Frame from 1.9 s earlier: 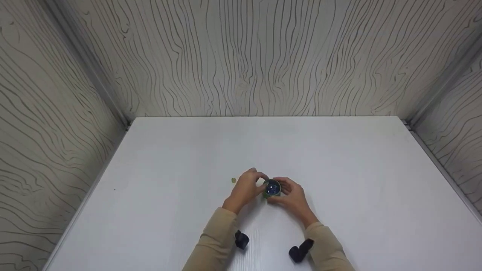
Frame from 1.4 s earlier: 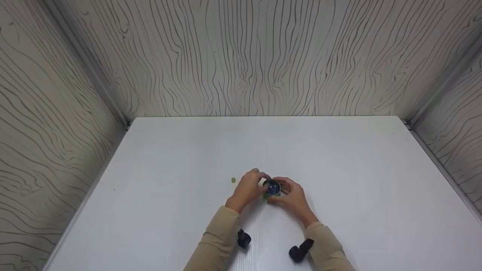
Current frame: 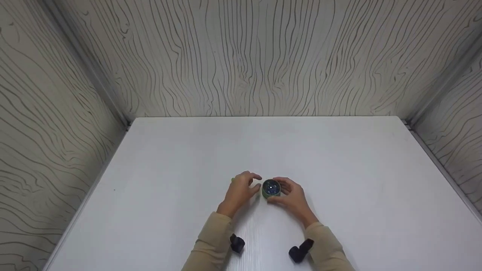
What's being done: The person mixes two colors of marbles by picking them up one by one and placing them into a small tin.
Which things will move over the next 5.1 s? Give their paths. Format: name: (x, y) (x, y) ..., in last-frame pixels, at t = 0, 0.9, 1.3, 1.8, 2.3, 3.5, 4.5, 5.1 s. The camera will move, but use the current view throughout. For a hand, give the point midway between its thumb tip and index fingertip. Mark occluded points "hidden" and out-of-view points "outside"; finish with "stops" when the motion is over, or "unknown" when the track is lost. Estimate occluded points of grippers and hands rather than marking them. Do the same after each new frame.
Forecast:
left hand: (266, 189) (257, 188) (252, 187) (248, 186) (245, 186) stops

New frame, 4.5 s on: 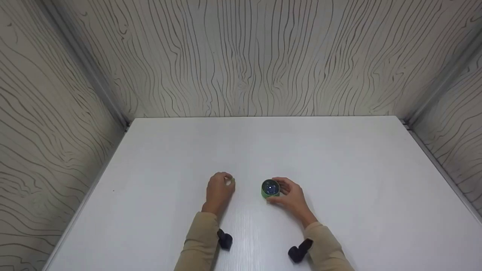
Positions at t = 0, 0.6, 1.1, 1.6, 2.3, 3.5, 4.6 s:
yellow-green glass marble: (233, 179) (235, 178) (236, 178) (238, 178) (243, 179) (251, 182) (257, 183)
left hand: (239, 186) (242, 186) (243, 186) (244, 185) (250, 186) (257, 189) (263, 190)

